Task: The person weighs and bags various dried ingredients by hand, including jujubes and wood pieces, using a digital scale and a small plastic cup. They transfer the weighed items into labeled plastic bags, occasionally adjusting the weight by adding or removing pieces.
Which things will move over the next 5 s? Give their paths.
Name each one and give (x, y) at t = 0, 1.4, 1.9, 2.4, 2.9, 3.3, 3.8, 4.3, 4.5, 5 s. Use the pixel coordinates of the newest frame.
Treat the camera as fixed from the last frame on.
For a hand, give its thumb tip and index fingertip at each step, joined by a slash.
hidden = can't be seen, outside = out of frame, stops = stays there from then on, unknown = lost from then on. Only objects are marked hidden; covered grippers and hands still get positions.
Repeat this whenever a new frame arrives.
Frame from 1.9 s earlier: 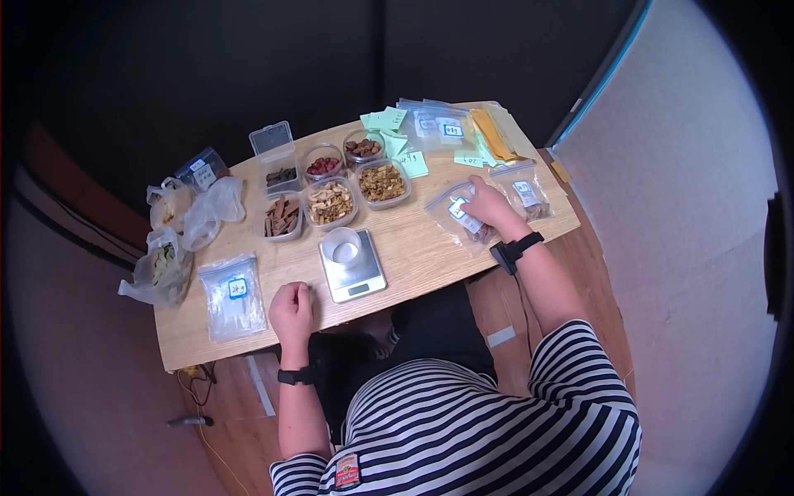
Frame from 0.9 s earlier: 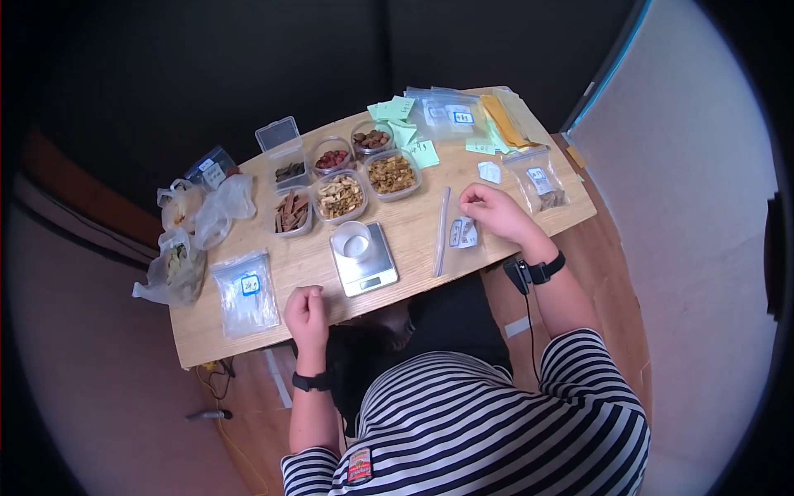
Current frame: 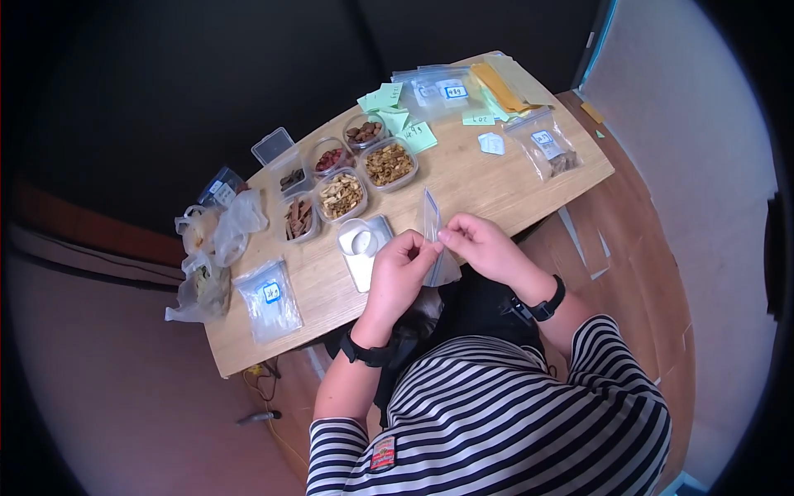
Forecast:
clear labeled zip bag: (437, 242) (449, 248) (446, 257) (431, 266) (414, 267) (420, 273) (413, 281) (366, 283) (328, 280) (298, 282)
small brown bark piece: hidden hidden hidden hidden hidden hidden hidden hidden (318, 278) (285, 216)
left hand: (436, 245)/(428, 255) (458, 265)/(455, 265) (407, 269)/(421, 254) (405, 281)/(412, 265) (390, 283)/(392, 267) (399, 286)/(404, 277) (396, 298)/(403, 283) (353, 302)/(358, 288) (316, 295)/(318, 283) (289, 300)/(289, 282)
right hand: (440, 231)/(447, 238) (456, 260)/(445, 228) (446, 276)/(424, 229) (421, 268)/(418, 248) (409, 268)/(409, 254) (407, 275)/(401, 261) (389, 282)/(390, 273) (347, 288)/(347, 278) (323, 276)/(325, 266) (289, 217)/(293, 207)

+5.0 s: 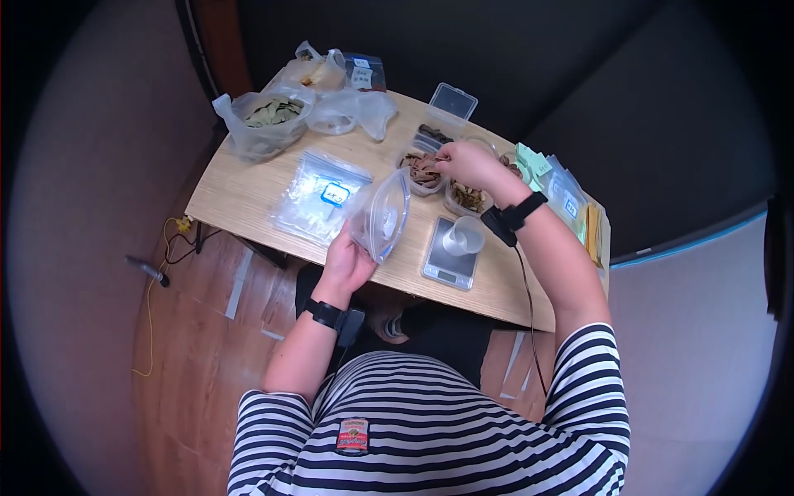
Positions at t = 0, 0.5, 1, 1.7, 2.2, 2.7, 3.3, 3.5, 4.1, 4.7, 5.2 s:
clear labeled zip bag: (381, 216) (389, 220) (428, 244) (454, 254) (455, 258) (457, 261) (456, 255) (456, 256) (454, 252) (414, 222) (397, 204)
dried red jujube: hidden hidden hidden hidden hidden hidden (452, 249) (453, 249) (468, 240) (489, 211) (499, 160)
left hand: (357, 220)/(371, 207) (365, 220)/(375, 205) (402, 236)/(411, 219) (438, 274)/(441, 227) (437, 275)/(437, 234) (438, 274)/(446, 244) (433, 268)/(446, 245) (443, 270)/(450, 244) (429, 260)/(436, 234) (384, 232)/(393, 222) (365, 214)/(382, 205)
right hand: (438, 166)/(440, 161) (440, 190)/(432, 186) (452, 253)/(428, 244) (453, 269)/(450, 250) (454, 277)/(456, 263) (454, 276)/(448, 262) (463, 256)/(452, 246) (465, 254)/(453, 244) (484, 251)/(469, 238) (500, 218)/(490, 208) (500, 157)/(500, 167)

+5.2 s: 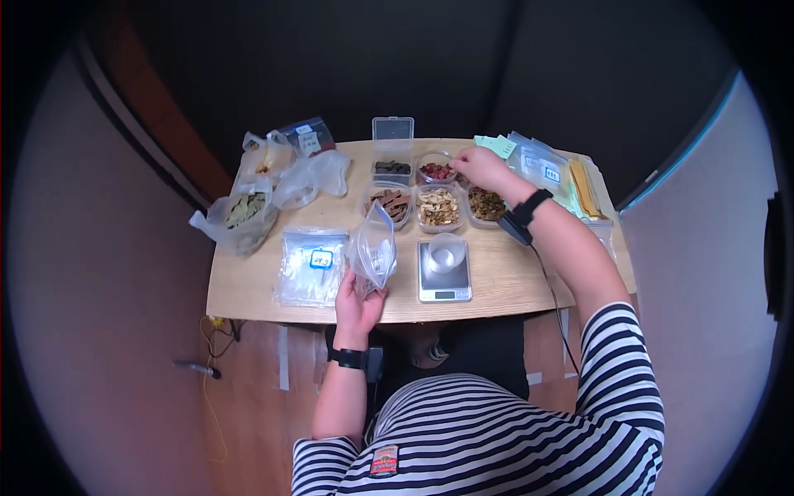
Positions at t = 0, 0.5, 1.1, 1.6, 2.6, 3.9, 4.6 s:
clear labeled zip bag: (373, 248) (373, 248) (393, 265) (417, 259) (434, 262) (432, 272) (425, 282)
left hand: (349, 267)/(361, 253) (350, 269)/(363, 255) (361, 270)/(375, 254) (385, 280)/(396, 263) (426, 317)/(413, 275) (424, 303)/(430, 295) (422, 299)/(432, 288)
right hand: (450, 163)/(457, 171) (438, 159)/(444, 158) (425, 251)/(423, 253) (454, 246)/(445, 254) (474, 246)/(466, 258) (458, 281)/(439, 281) (446, 291)/(442, 285)

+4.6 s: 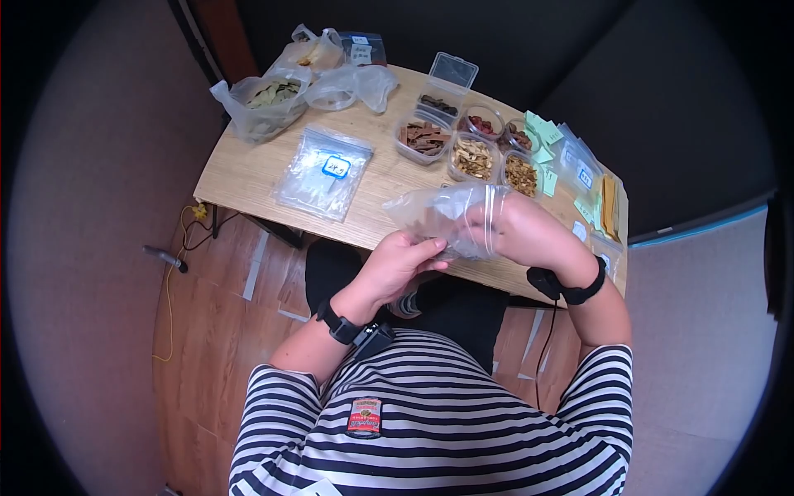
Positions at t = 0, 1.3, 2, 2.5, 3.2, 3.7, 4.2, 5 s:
clear labeled zip bag: (449, 222) (443, 214) (398, 169) (399, 171) (436, 210) (447, 222) (447, 230) (441, 227)
dried red jujube: hidden (462, 222) (501, 147) (494, 119) hidden hidden hidden hidden
left hand: (440, 239)/(452, 232) (417, 222)/(437, 215) (374, 191)/(388, 180) (373, 192)/(389, 181) (409, 226)/(420, 211) (395, 223)/(420, 215) (416, 241)/(432, 220) (424, 244)/(427, 218)
right hand: (469, 238)/(467, 231) (470, 234)/(470, 217) (499, 144)/(505, 152) (502, 116)/(499, 113) (469, 223)/(461, 212) (497, 233)/(465, 219) (448, 245)/(438, 220) (430, 224)/(432, 218)

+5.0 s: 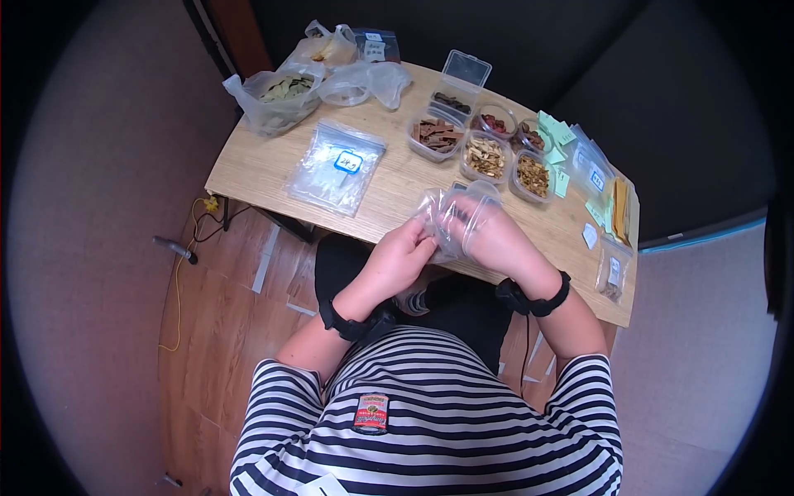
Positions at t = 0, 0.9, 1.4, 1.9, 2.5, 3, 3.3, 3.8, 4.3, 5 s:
clear labeled zip bag: (452, 224) (443, 213) (411, 175) (391, 175) (391, 178) (428, 191) (457, 192) (458, 213) (455, 227) (452, 236)
brown bark piece: hidden (437, 210) (449, 155) (443, 127) hidden hidden hidden hidden hidden hidden
left hand: (434, 241)/(437, 215) (421, 221)/(427, 207) (373, 193)/(378, 174) (364, 194)/(368, 169) (365, 196)/(368, 169) (391, 205)/(399, 186) (410, 215)/(418, 197) (428, 243)/(436, 224) (434, 249)/(441, 231) (438, 257)/(442, 246)
right hand: (441, 221)/(442, 215) (437, 210)/(438, 210) (446, 145)/(452, 156) (441, 118)/(451, 129) (451, 117)/(446, 122) (464, 206)/(464, 208) (501, 191)/(486, 192) (503, 235)/(471, 233) (463, 247)/(454, 233) (449, 260)/(443, 244)

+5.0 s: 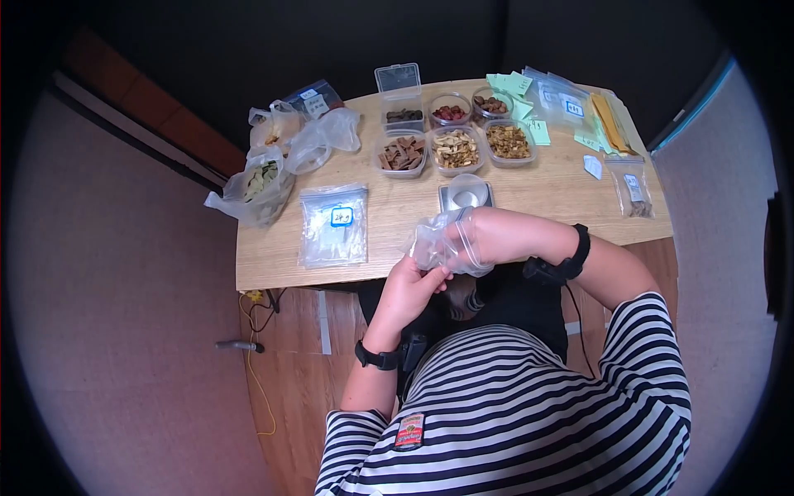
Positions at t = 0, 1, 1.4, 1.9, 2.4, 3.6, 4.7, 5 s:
clear labeled zip bag: (448, 243) (442, 227) (421, 225) (361, 213) (348, 227) (384, 240) (330, 234) (324, 218)
flat brown bark pieces: hidden (454, 221) (472, 193) (473, 184) (403, 148) hidden hidden hidden
left hand: (446, 267)/(447, 254) (425, 259)/(421, 236) (388, 254)/(393, 244) (341, 253)/(342, 242) (336, 267)/(335, 256) (333, 258)/(344, 251) (290, 237)/(306, 233) (277, 217)/(294, 209)
right hand: (452, 267)/(443, 254) (455, 230)/(450, 229) (479, 192)/(473, 190) (481, 179)/(472, 176) (402, 145)/(404, 144) (374, 205)/(389, 203) (395, 284)/(400, 288) (462, 267)/(462, 269)

